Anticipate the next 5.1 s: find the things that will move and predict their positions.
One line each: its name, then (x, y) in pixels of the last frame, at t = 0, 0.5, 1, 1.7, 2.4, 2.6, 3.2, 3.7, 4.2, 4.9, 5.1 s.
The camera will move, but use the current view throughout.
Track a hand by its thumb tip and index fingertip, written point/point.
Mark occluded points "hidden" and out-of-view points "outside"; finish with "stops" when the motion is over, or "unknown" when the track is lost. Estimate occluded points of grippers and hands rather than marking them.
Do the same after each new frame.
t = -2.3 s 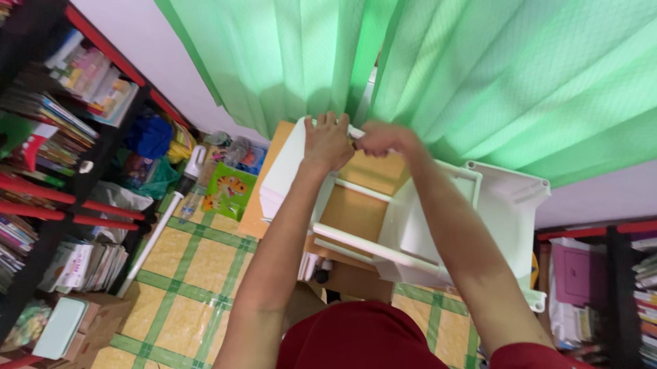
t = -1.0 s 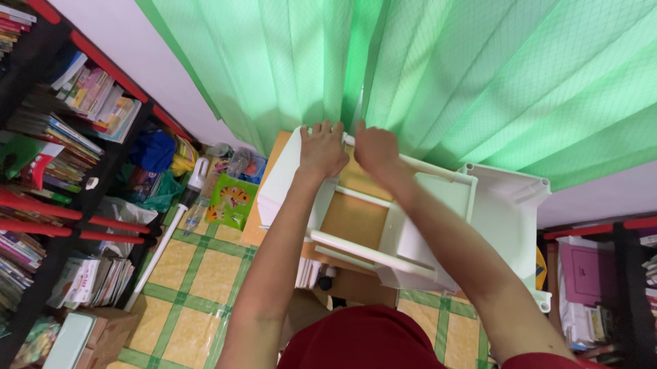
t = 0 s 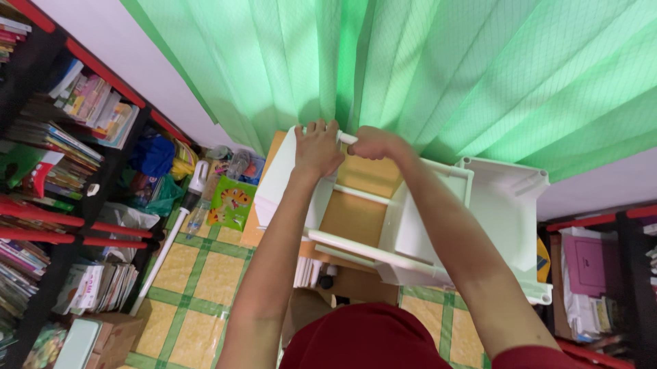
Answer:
right hand: (352, 152)/(362, 156) (350, 154)/(362, 157) (343, 152)/(353, 158) (351, 136)/(353, 131) (348, 146)/(352, 143) (351, 148)/(356, 144) (346, 141)/(359, 138) (350, 136)/(357, 135) (350, 137)/(356, 134) (351, 138)/(357, 137) (343, 146)/(354, 150)

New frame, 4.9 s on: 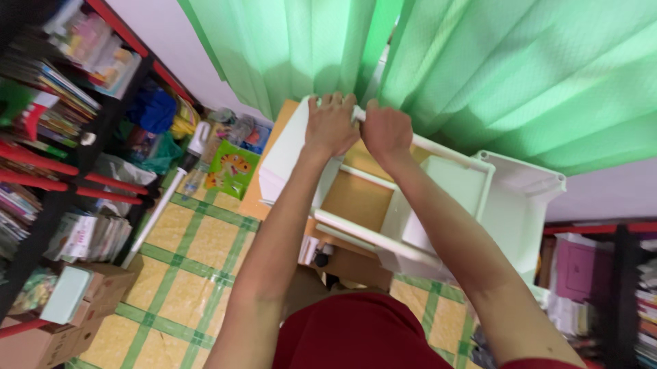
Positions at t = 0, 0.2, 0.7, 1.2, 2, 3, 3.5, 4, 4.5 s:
right hand: (368, 121)/(374, 120) (358, 128)/(369, 134) (361, 121)/(372, 121) (361, 120)/(371, 117) (360, 123)/(366, 132) (358, 123)/(366, 133) (363, 124)/(368, 127) (363, 122)/(374, 124) (367, 120)/(378, 120)

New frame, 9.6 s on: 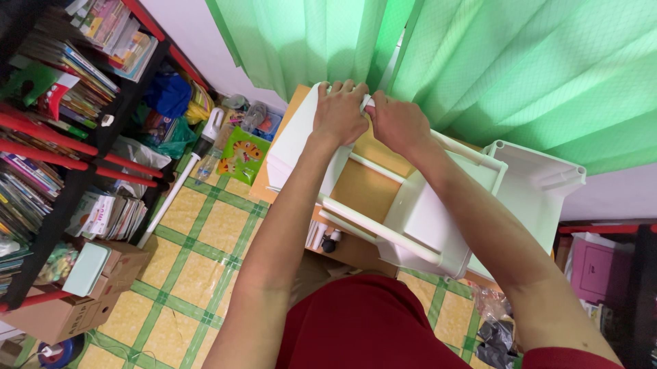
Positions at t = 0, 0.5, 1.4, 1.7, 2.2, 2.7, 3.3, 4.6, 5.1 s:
right hand: (368, 111)/(379, 106) (366, 110)/(378, 107) (364, 114)/(374, 124) (371, 115)/(382, 111) (374, 119)/(386, 114) (368, 108)/(370, 112) (374, 121)/(382, 121) (373, 111)/(383, 108) (371, 110)/(378, 120)

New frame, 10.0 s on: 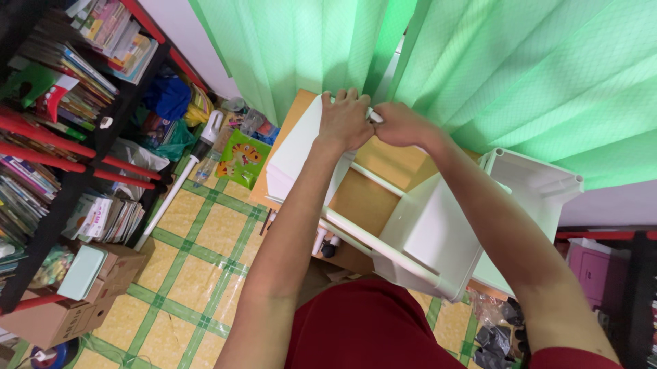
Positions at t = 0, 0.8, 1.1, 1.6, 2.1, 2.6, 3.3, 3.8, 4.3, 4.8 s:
white plastic bin: (301, 152) (302, 153) (300, 154) (299, 154) (297, 150) (298, 151) (288, 154) (233, 169) (217, 151) (298, 154)
left hand: (373, 123)/(365, 109) (367, 122)/(365, 108) (366, 124)/(363, 110) (365, 124)/(363, 109) (366, 124)/(362, 107) (370, 128)/(360, 109) (273, 110)/(273, 93) (168, 172)/(167, 153) (146, 198)/(119, 172) (217, 180)/(190, 132)
right hand: (373, 127)/(375, 126) (374, 126)/(375, 129) (374, 127)/(379, 123) (378, 126)/(384, 120) (367, 121)/(374, 122) (369, 110)/(370, 129) (369, 127)/(377, 122) (374, 138)/(375, 118) (397, 196)/(402, 173) (435, 235)/(443, 208)

